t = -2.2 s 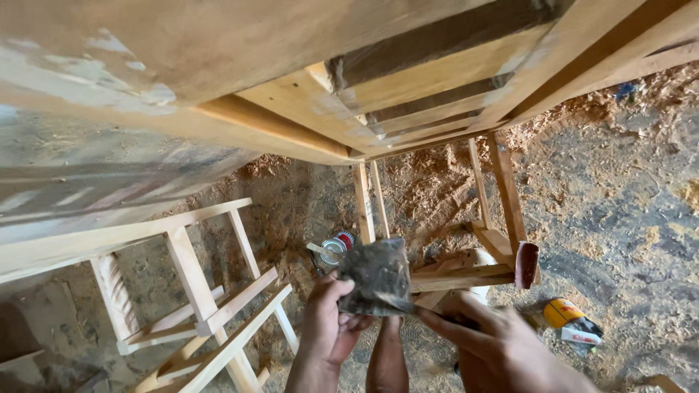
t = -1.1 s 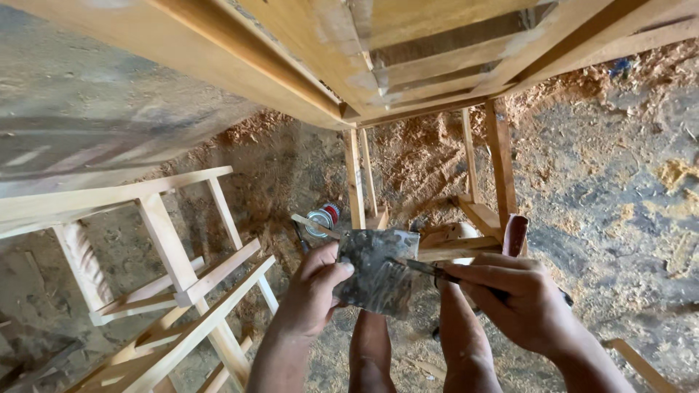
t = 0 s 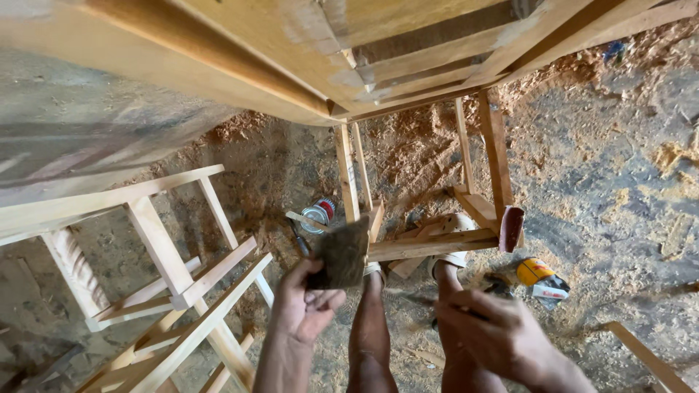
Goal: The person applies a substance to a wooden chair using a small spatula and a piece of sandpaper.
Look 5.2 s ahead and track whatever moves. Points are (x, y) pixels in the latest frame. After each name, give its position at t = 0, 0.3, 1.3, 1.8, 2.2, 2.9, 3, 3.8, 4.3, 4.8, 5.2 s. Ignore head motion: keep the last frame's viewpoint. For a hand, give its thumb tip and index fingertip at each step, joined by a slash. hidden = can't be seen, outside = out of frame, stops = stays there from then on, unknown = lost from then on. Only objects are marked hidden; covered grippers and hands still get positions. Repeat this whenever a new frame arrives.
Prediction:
square gray metal putty plate: (340, 255) (364, 271) (406, 250) (481, 212) (555, 226) (555, 228) (558, 231) (547, 150) (571, 140) (556, 142) (558, 142)
small spatula with dark handle: (459, 309) (456, 290) (515, 320) (574, 271) (612, 271) (644, 266) (641, 269) (541, 271) (541, 227) (518, 219) (511, 218)
left hand: (325, 263)/(332, 265) (338, 270)/(351, 257) (393, 258)/(395, 261) (467, 220)/(468, 216) (541, 220)/(551, 208) (541, 215)/(553, 206) (546, 216)/(557, 209) (532, 160)/(534, 155) (547, 151)/(565, 130) (540, 154)/(554, 132) (539, 154)/(552, 135)
right hand: (455, 314)/(441, 301) (465, 298)/(453, 278) (518, 331)/(517, 320) (570, 282)/(571, 270) (603, 278)/(612, 257) (653, 276)/(644, 256) (651, 281)/(639, 260) (545, 279)/(543, 271) (561, 235)/(546, 231) (538, 222)/(537, 230) (535, 229)/(532, 232)

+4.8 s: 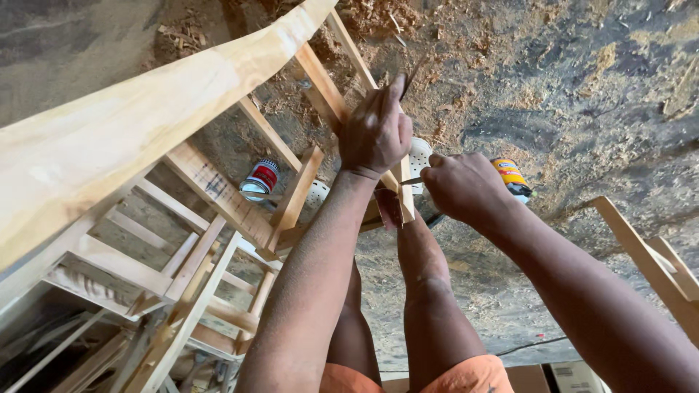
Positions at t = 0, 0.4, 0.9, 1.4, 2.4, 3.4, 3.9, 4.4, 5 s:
square gray metal putty plate: (408, 81) (414, 75) (417, 76) (414, 79) (414, 76) (413, 72) (411, 71) (413, 67) (408, 66)
small spatula with dark handle: (415, 181) (407, 183) (402, 187) (407, 199) (414, 196) (419, 174) (414, 179) (416, 204) (412, 196)
right hand: (438, 177)/(441, 186) (437, 187)/(435, 190) (429, 194)/(417, 192) (412, 203)/(399, 198) (414, 196)/(418, 200) (420, 177)/(421, 180) (410, 183)/(405, 176) (410, 206)/(406, 204) (406, 198)/(413, 190)

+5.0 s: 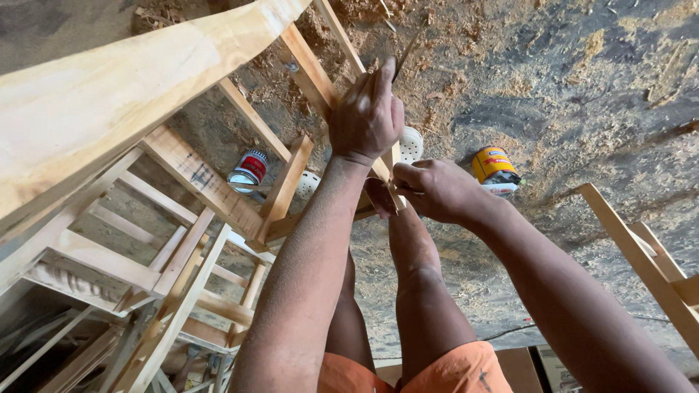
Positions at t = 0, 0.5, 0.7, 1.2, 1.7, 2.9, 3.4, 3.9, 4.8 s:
square gray metal putty plate: (404, 57) (404, 57) (403, 55) (405, 54) (395, 69) (403, 116) (408, 126) (395, 102) (388, 140)
small spatula with dark handle: (404, 187) (405, 170) (401, 182) (398, 181) (512, 90) (511, 138) (504, 136) (507, 142) (536, 191)
left hand: (389, 88)/(390, 54) (388, 87)/(389, 53) (388, 85)/(388, 52) (386, 87)/(386, 54) (369, 80)/(378, 26) (370, 110)/(394, 92) (379, 118)/(399, 110) (375, 105)/(381, 97) (360, 132)/(369, 126)
right hand: (398, 189)/(405, 182) (396, 168)/(402, 168) (397, 179)/(402, 178) (404, 173)/(409, 175) (517, 83)/(528, 85) (507, 136)/(515, 142) (507, 133)/(517, 136) (508, 141)/(516, 140) (510, 181)/(513, 187)

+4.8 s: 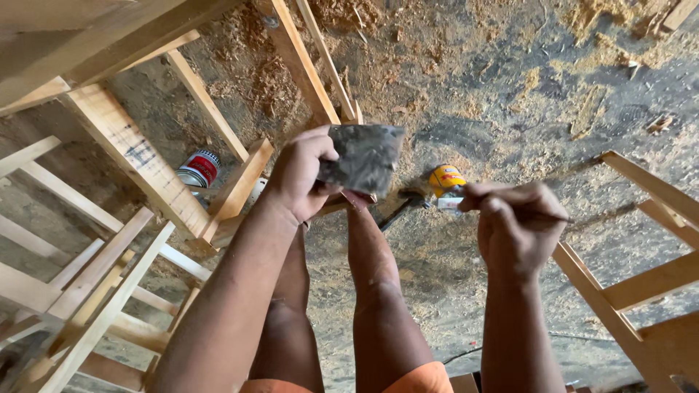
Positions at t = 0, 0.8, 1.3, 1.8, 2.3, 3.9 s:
square gray metal putty plate: (360, 158) (370, 167) (374, 164) (353, 29) (361, 30) (366, 30)
small spatula with dark handle: (508, 211) (479, 178) (476, 182) (450, 173) (419, 151) (400, 161)
left hand: (332, 151)/(341, 145) (340, 158)/(357, 150) (344, 156)/(358, 148) (336, 39)/outside (350, 39)/outside (355, 39)/(357, 3)
right hand: (483, 200)/(486, 206) (485, 173)/(491, 173) (481, 176)/(486, 173) (444, 168)/(442, 168) (406, 153)/(405, 149) (388, 163)/(398, 166)

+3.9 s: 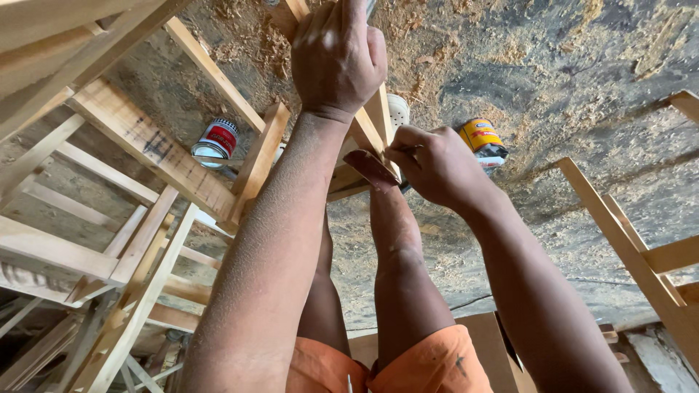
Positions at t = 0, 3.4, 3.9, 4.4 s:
left hand: (358, 17)/outside (368, 9)/(367, 5) unknown

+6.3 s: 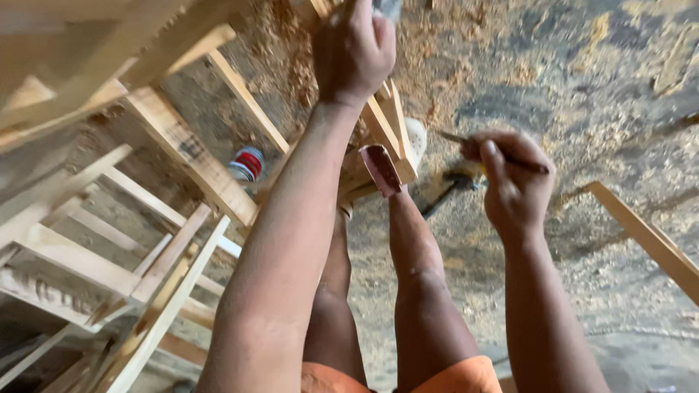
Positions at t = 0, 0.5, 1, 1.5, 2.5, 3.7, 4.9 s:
square gray metal putty plate: (387, 8) (319, 190) (182, 306) (225, 340) (412, 208) (512, 174) (402, 198)
small spatula with dark handle: (489, 152) (405, 224) (431, 250) (345, 329) (461, 257) (472, 247) (139, 32)
left hand: (375, 6)/(373, 10) (312, 185)/(315, 161) (242, 263)/(251, 228) (256, 286)/(252, 255) (391, 200)/(389, 192) (473, 177)/(486, 146) (159, 144)/(130, 148)
right hand: (486, 145)/(479, 141) (423, 241)/(420, 227) (428, 257)/(420, 246) (354, 335)/(342, 327) (477, 264)/(474, 258) (478, 258)/(479, 256) (176, 79)/(147, 30)

